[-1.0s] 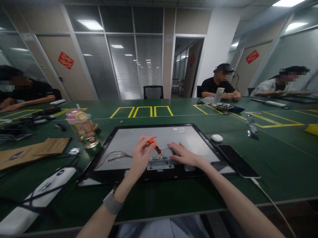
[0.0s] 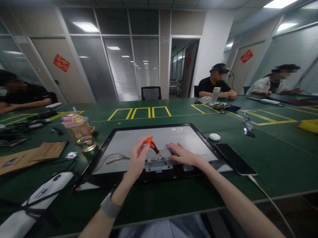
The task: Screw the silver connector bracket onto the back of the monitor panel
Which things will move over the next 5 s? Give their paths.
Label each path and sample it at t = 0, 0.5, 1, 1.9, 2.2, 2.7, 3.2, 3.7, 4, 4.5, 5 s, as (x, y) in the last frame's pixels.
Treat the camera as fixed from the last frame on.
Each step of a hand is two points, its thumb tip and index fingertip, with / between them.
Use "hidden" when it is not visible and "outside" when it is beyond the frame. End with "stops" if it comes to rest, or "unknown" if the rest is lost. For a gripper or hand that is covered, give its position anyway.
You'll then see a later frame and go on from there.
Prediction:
left hand: (150, 143)/(153, 138) (148, 142)/(152, 138) (150, 144)/(154, 138) (154, 146)/(157, 139) (154, 147)/(158, 144) (152, 146)/(158, 142) (150, 144)/(157, 143) (152, 146)/(158, 144) (152, 144)/(156, 140) stops

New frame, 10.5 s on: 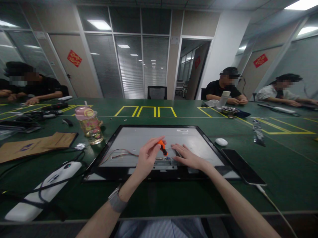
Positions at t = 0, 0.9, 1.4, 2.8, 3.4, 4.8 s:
left hand: (160, 145)/(165, 138) (158, 142)/(162, 139) (159, 142)/(161, 140) (158, 142)/(161, 138) (154, 140)/(158, 134) (155, 142)/(160, 138)

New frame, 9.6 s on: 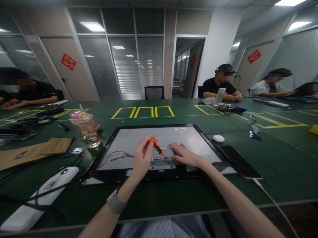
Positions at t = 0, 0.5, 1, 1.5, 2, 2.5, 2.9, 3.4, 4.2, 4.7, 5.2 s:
left hand: (153, 142)/(157, 136) (153, 142)/(157, 137) (152, 141)/(157, 137) (153, 141)/(156, 137) (152, 141)/(157, 137) (154, 142)/(158, 137) (152, 142)/(157, 135) (153, 142)/(158, 137) (158, 144)/(160, 140) stops

